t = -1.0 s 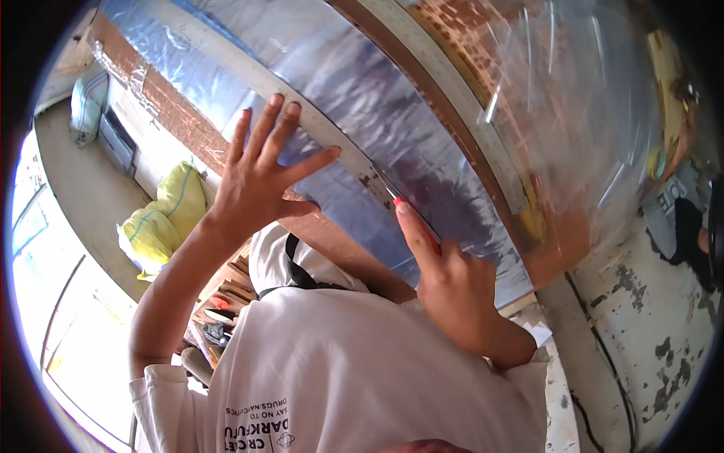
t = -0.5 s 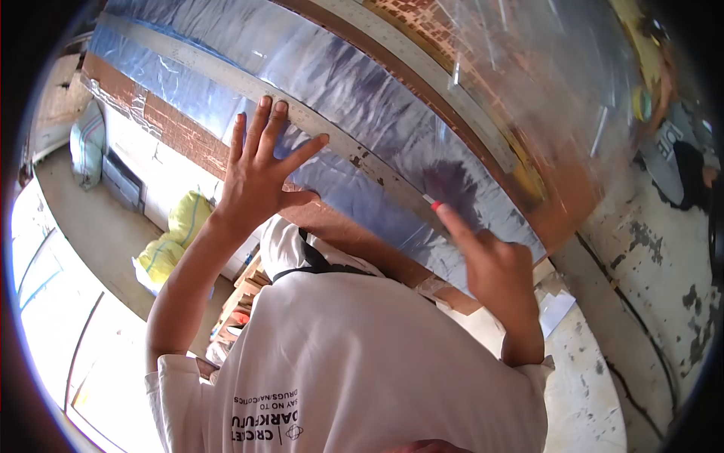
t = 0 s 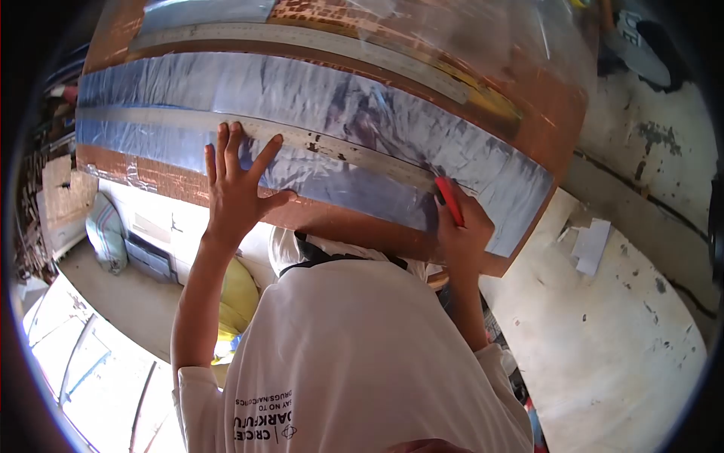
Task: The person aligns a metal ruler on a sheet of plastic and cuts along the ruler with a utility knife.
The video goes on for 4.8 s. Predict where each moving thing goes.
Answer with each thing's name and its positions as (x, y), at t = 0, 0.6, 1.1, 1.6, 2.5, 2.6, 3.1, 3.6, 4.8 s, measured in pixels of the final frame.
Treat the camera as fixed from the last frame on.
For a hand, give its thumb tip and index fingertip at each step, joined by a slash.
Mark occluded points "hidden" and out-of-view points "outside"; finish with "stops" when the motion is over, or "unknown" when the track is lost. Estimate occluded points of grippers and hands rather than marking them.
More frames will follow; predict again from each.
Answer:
red utility knife: (448, 198) (443, 194) (440, 197) (442, 199) (370, 151) (357, 148) (366, 152) (396, 166) (458, 191)
left hand: (289, 194)/(280, 139) (302, 192)/(277, 134) (345, 162)/(280, 128) (348, 162)/(279, 130) (357, 160)/(274, 129) (355, 158)/(274, 129) (358, 156)/(273, 130) (356, 161)/(271, 117) (359, 170)/(283, 115)
right hand: (443, 201)/(449, 180) (435, 197)/(447, 174) (433, 197)/(446, 173) (429, 193)/(447, 173) (399, 177)/(381, 144) (401, 169)/(362, 143) (415, 180)/(366, 146) (431, 196)/(394, 159) (476, 220)/(444, 183)

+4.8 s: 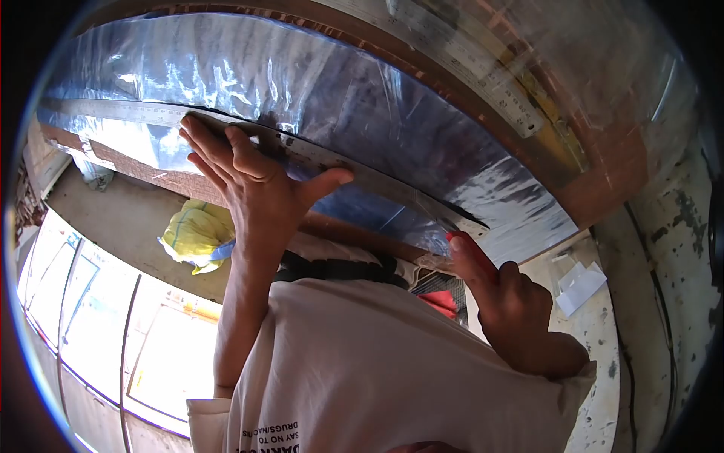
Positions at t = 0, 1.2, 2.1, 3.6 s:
red utility knife: (466, 246) (358, 177) (404, 213) (454, 229)
right hand: (473, 280)/(452, 242) (414, 231)/(360, 187) (421, 255)/(375, 201) (487, 276)/(455, 235)

